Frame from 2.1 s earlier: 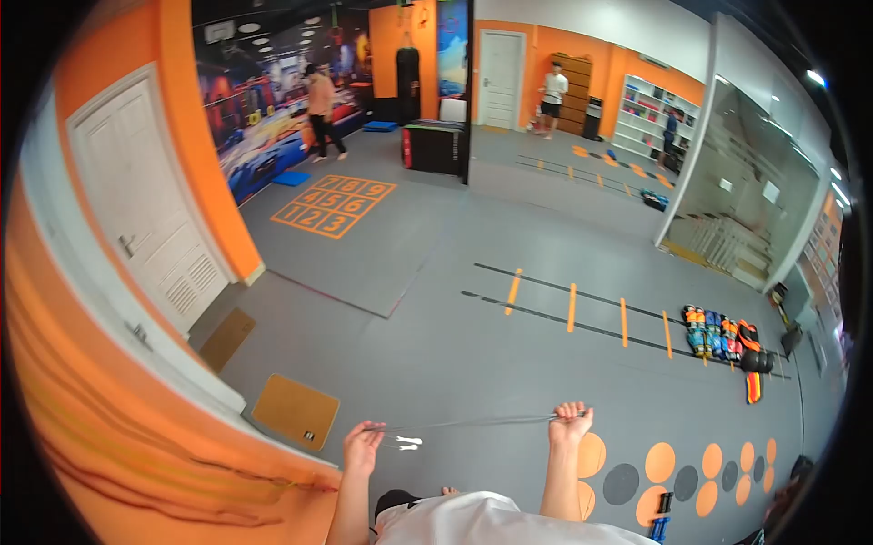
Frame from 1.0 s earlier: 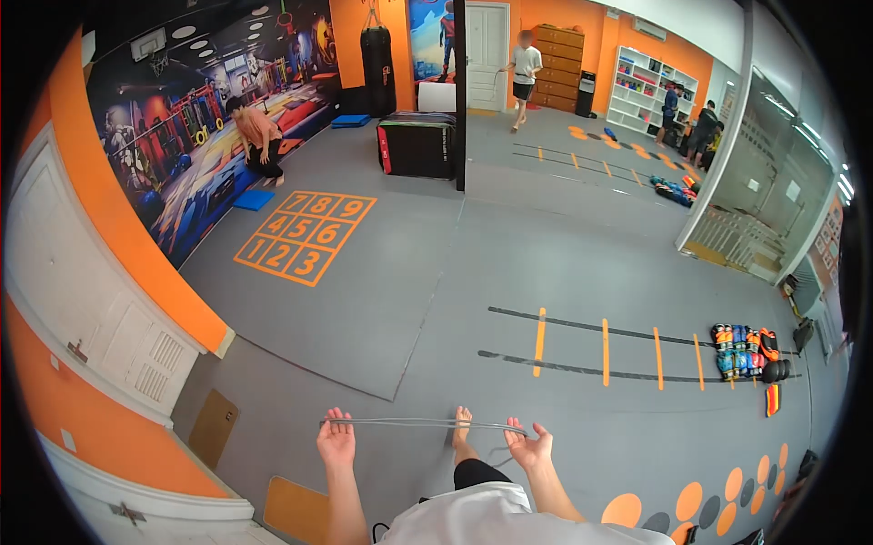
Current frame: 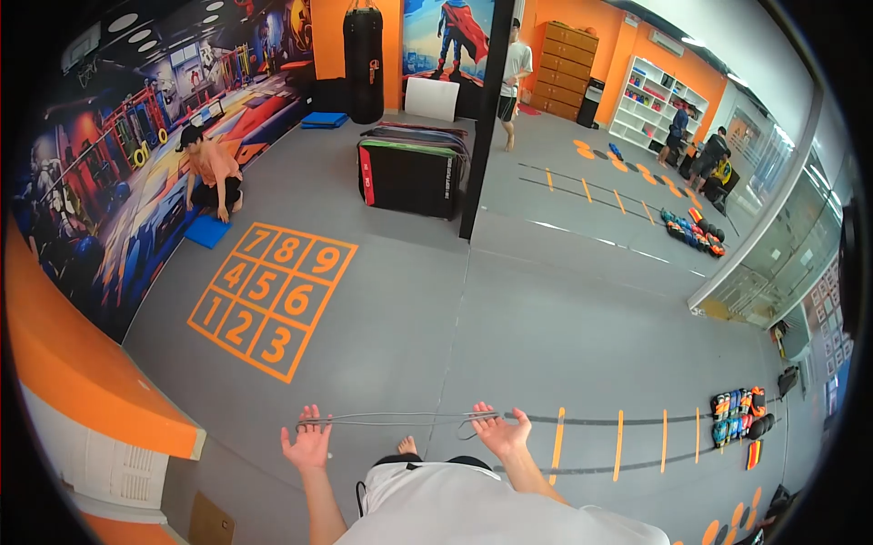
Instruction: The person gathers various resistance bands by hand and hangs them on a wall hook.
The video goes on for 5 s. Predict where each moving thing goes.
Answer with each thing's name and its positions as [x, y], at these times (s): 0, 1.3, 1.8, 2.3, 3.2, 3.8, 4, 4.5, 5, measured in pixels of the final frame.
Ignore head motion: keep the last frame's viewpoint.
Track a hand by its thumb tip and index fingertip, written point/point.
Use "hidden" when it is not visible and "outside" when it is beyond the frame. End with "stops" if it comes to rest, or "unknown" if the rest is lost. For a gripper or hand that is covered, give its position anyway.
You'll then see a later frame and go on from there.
thin gray resistance band: [406, 417] [373, 171] [381, 166] [400, 166] [406, 157] [413, 156] [413, 156] [413, 156] hidden
left hand: [285, 426]/[301, 413] [317, 157]/[323, 155] [320, 156]/[321, 152] [347, 150]/[349, 150] [360, 140]/[361, 142] [380, 118]/[381, 122] [400, 111]/[401, 114] [440, 117]/[441, 120] [458, 157]/[457, 161]
right hand: [516, 408]/[494, 404] [428, 151]/[424, 149] [437, 148]/[436, 145] [455, 155]/[453, 154] [458, 148]/[456, 149] [442, 143]/[440, 145] [434, 143]/[433, 146] [430, 151]/[433, 153] [411, 185]/[416, 186]

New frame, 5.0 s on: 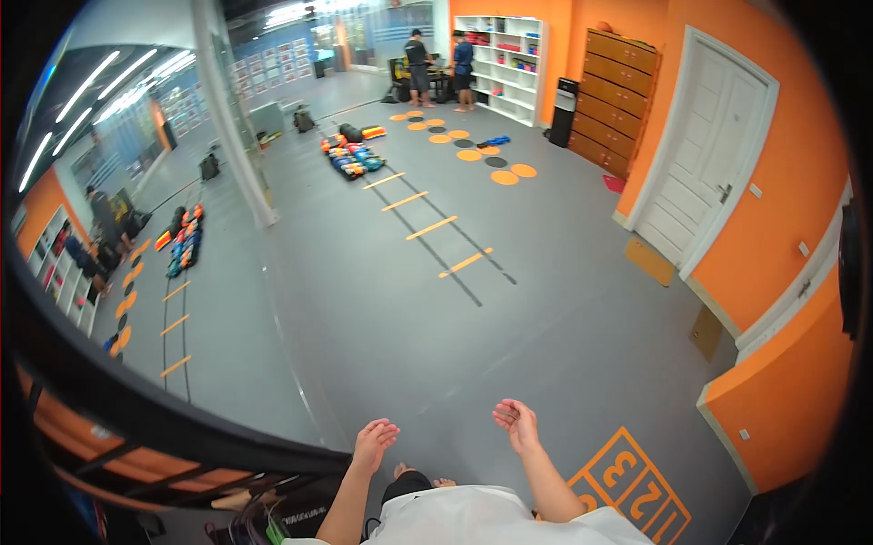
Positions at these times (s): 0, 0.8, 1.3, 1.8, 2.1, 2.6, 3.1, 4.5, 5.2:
red resistance band: hidden hidden hidden hidden hidden [652, 107] [652, 107] [670, 89] [647, 68]
left hand: [380, 424]/[387, 422] [447, 239]/[452, 242] [467, 171]/[472, 175] [482, 138]/[491, 143] [522, 114]/[531, 121] [538, 109]/[546, 115] [573, 106]/[578, 112] [652, 109]/[652, 110] [647, 98]/[647, 100]
right hand: [517, 402]/[506, 403] [568, 275]/[558, 273] [547, 178]/[538, 177] [567, 144]/[560, 144] [585, 145]/[580, 146] [595, 121]/[590, 122] [615, 121]/[614, 123] [655, 88]/[659, 88] [637, 40]/[637, 41]

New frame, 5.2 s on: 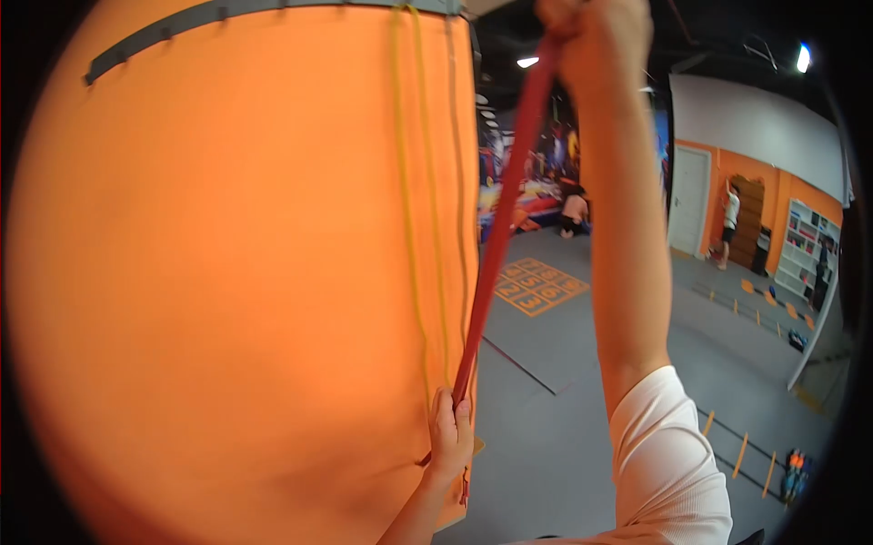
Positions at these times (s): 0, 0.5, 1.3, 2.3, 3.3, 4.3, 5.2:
red resistance band: [502, 218] [623, 404] [609, 395] [617, 284] [613, 239] [616, 227] [629, 223]
left hand: [463, 400]/[463, 400] [543, 422]/[539, 424] [544, 387]/[548, 383] [576, 277]/[579, 277] [584, 230]/[584, 230] [587, 225]/[589, 225] [607, 218]/[607, 219]
right hand: outside [707, 367]/[701, 375] [668, 397]/[665, 393] [656, 293]/[653, 292] [642, 251]/[642, 251] [642, 231]/[641, 231] [654, 228]/[654, 229]

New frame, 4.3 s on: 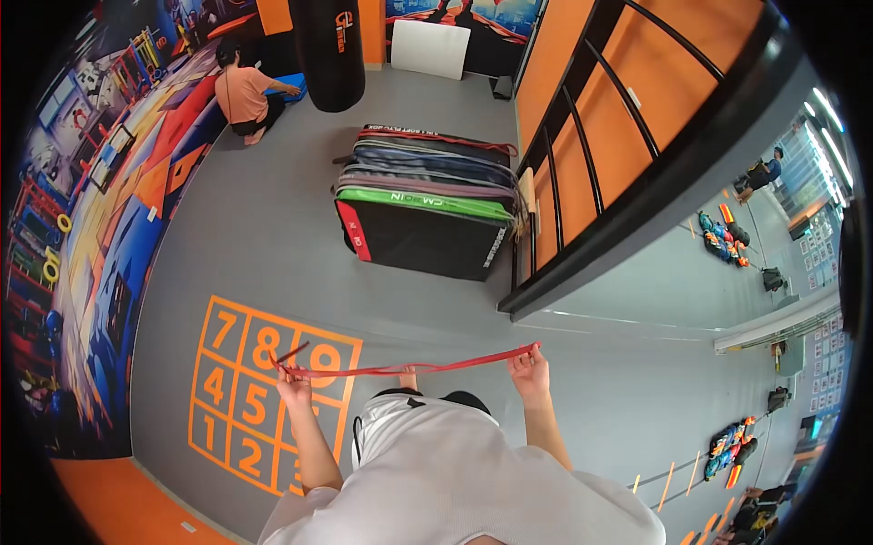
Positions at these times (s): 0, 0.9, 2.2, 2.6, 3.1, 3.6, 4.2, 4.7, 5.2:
red resistance band: [409, 368] [422, 172] [451, 142] [451, 142] hidden hidden hidden hidden hidden
left hand: [279, 367]/[284, 366] [328, 180]/[326, 179] [401, 137]/[411, 140] [463, 151]/[468, 163] [503, 358]/[498, 369] [558, 459]/[553, 466] outside outside outside
right hand: [536, 346]/[530, 348] [522, 170]/[520, 169] [499, 191]/[495, 192] [478, 274]/[479, 272] [353, 457]/[357, 455] outside outside outside outside

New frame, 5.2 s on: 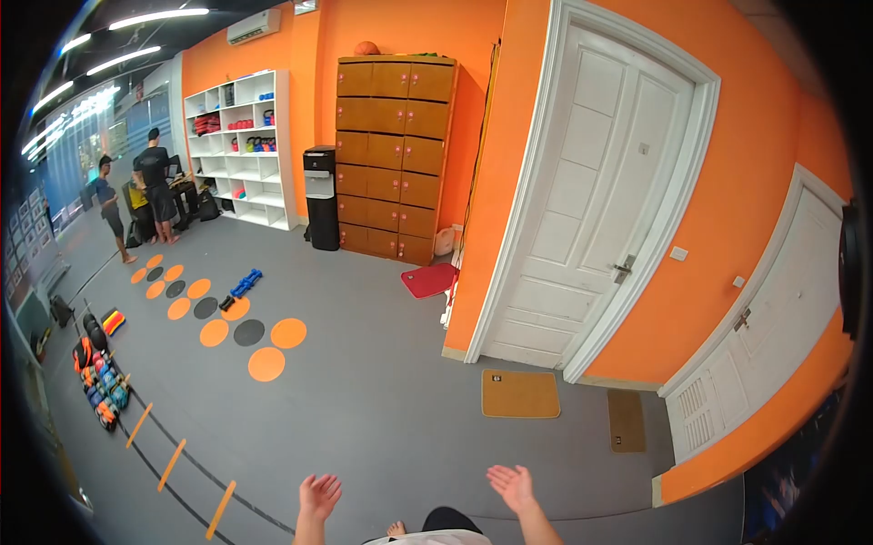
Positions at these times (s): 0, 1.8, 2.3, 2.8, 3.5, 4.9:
yellow resistance band: hidden hidden [476, 103] [399, 160] [351, 287] outside

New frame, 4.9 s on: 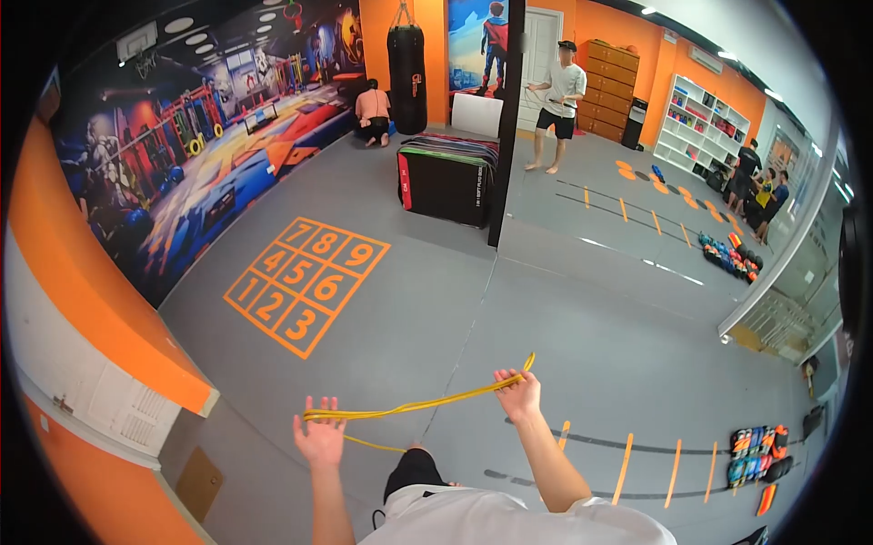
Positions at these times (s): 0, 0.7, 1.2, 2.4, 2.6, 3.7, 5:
yellow resistance band: [416, 405] [415, 223] [413, 162] [440, 147] [440, 143] [451, 142] hidden
left hand: [296, 416]/[311, 397] [351, 207]/[364, 206] [353, 175]/[363, 174] [383, 152]/[386, 151] [390, 147]/[391, 146] [424, 137]/[425, 142] [484, 179]/[482, 185]
right hand: [522, 371]/[512, 372] [490, 262]/[490, 263] [471, 173]/[465, 169] [484, 151]/[483, 152] [483, 148]/[484, 148] [474, 151]/[475, 155] [433, 189]/[437, 189]

